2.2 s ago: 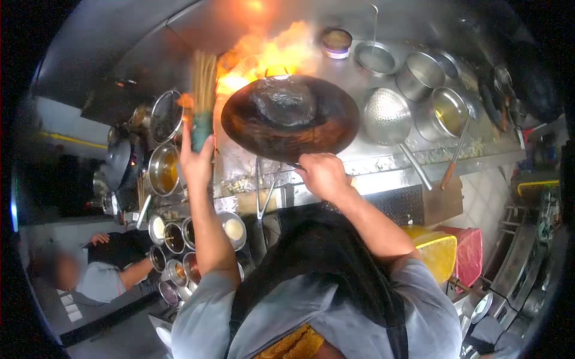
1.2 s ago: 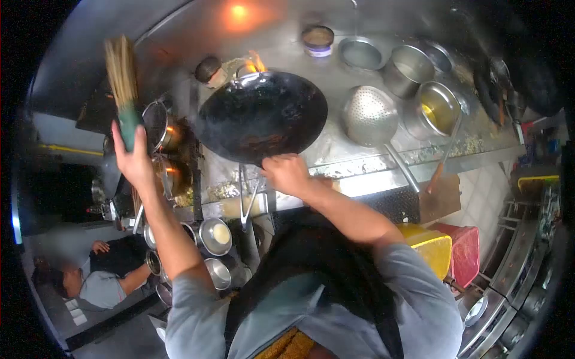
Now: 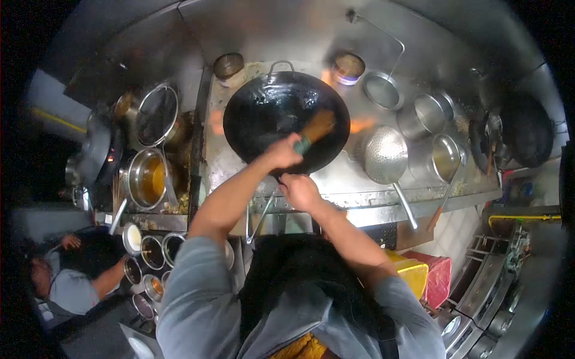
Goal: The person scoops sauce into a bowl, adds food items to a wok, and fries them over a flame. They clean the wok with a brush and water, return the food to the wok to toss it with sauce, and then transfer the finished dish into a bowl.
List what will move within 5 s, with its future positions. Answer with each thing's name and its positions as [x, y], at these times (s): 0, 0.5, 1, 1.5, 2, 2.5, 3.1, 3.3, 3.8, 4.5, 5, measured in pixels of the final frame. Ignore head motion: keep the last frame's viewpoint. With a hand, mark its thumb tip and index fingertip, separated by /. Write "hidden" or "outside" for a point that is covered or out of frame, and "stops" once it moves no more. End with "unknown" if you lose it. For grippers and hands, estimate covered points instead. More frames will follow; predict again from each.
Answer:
bamboo wok brush with green handle: [313, 131] [207, 118] [236, 194] [237, 199] stops
left hand: [293, 153]/[290, 134] [218, 151]/[199, 139] [241, 243]/[231, 236] [327, 332]/[325, 330] outside outside outside [292, 336]/[290, 334] [436, 236]/[435, 231] [326, 287]/[321, 281] [327, 337]/[323, 335]
right hand: [282, 186]/[287, 183] [280, 184]/[284, 182] [278, 207]/[271, 198] [302, 296]/[293, 297] [289, 338]/[282, 338] [287, 349]/[280, 350] [342, 247]/[340, 241] [362, 249]/[363, 247] [395, 244]/[394, 244] [371, 213]/[369, 214] [345, 239]/[344, 238]

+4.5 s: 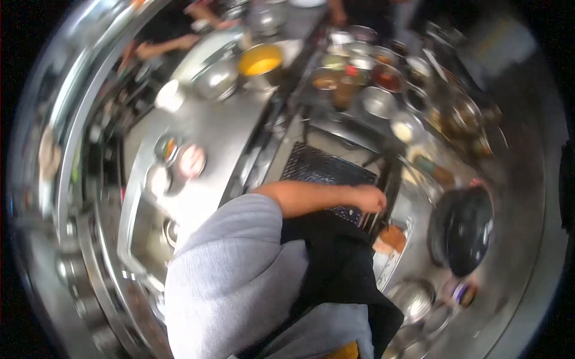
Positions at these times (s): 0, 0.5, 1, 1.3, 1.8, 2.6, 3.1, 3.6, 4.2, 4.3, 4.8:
bamboo wok brush with green handle: [433, 171] [433, 171] [433, 171] [439, 175] [530, 193] [458, 257] [460, 244] [463, 237] [462, 172] [444, 170] [437, 169]
metal ladle with wooden handle: [363, 354] [363, 354] [363, 354] [363, 354] [363, 354] [363, 354] [363, 354] [363, 354] [363, 354] [363, 354] [380, 353]
left hand: [376, 209]/[379, 207] [283, 180]/[284, 177] [406, 166]/[408, 163] [429, 169]/[434, 163] [520, 200]/[528, 188] [461, 234]/[467, 240] [467, 221]/[470, 228] [468, 223]/[471, 226] [453, 173]/[463, 165] [433, 169]/[445, 164] [437, 243]/[439, 244]
right hand: [366, 277]/[363, 276] [362, 246]/[359, 245] [414, 234]/[417, 230] [459, 215]/[464, 217] [454, 214]/[453, 217] [459, 214]/[455, 218] [456, 213]/[452, 217] [458, 213]/[456, 216] [459, 224]/[467, 226] [447, 259]/[456, 266] [388, 338]/[386, 336]

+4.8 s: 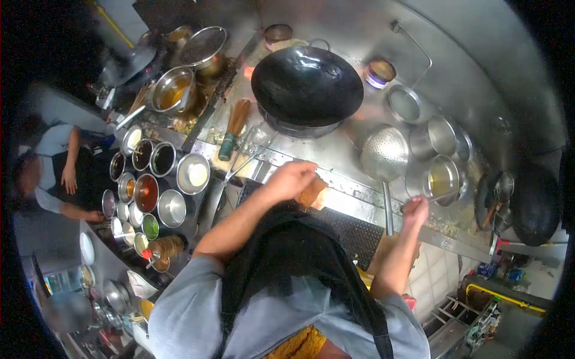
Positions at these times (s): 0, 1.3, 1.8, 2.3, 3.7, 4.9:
round fine-mesh strainer: [203, 46] [282, 41] [315, 33] [314, 81] [310, 86] [319, 88]
metal ladle with wooden handle: [436, 197] [165, 70] [171, 63] [167, 58] [432, 169] hidden
left hand: [312, 173]/[314, 164] [168, 96]/[171, 95] [166, 72]/[167, 73] [152, 69]/[156, 67] [403, 191]/[420, 176] [228, 299]/[231, 294]
right hand: [420, 192]/[417, 195] [288, 54]/[294, 54] [303, 109]/[301, 107] [306, 151]/[303, 145] [336, 165]/[332, 162] [334, 160]/[324, 157]

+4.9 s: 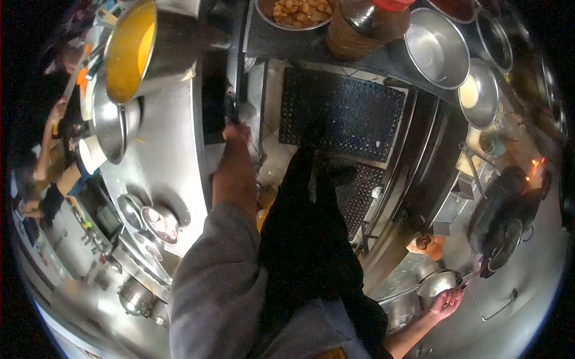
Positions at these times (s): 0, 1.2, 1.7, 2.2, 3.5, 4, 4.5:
round fine-mesh strainer: [505, 244] [511, 252] [523, 271] [534, 264] [531, 238] [521, 238] [519, 235]
steel pot of dark oil: hidden hidden hidden hidden [560, 206] [558, 224] [557, 234]
dark round plate: [232, 106] [514, 76] hidden hidden [510, 62] stops
right hand: [462, 291]/[466, 281] [458, 305]/[463, 298] [484, 305]/[487, 298] [497, 301]/[498, 293] [503, 286]/[506, 279] [492, 286]/[496, 281] [489, 284]/[492, 279]

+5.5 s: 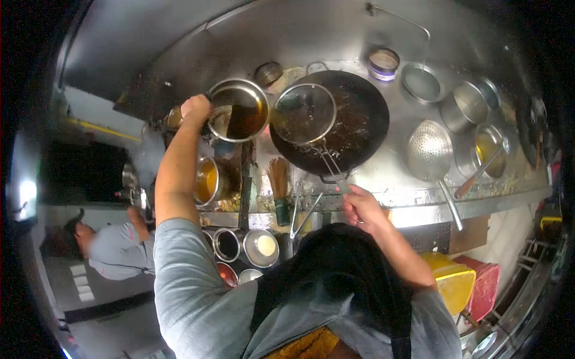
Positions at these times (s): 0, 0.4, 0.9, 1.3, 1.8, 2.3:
round fine-mesh strainer: [304, 114] [320, 99] [302, 96] [220, 113] [203, 129] [203, 129]
steel pot of dark oil: [236, 110] [207, 122] [213, 129] stops
dark round plate: [223, 156] [223, 156] [223, 156] [186, 149] [224, 237] [341, 287]
left hand: [206, 102]/[202, 102] [183, 125]/[178, 123] [194, 134]/[191, 134] [162, 145]/[162, 151] [200, 271]/[195, 266] [321, 323]/[318, 323]
right hand: [345, 194]/[339, 188] [356, 192]/[351, 184] [342, 187]/[340, 180] [248, 177]/[246, 174] [240, 217]/[242, 211] [353, 271]/[350, 265]

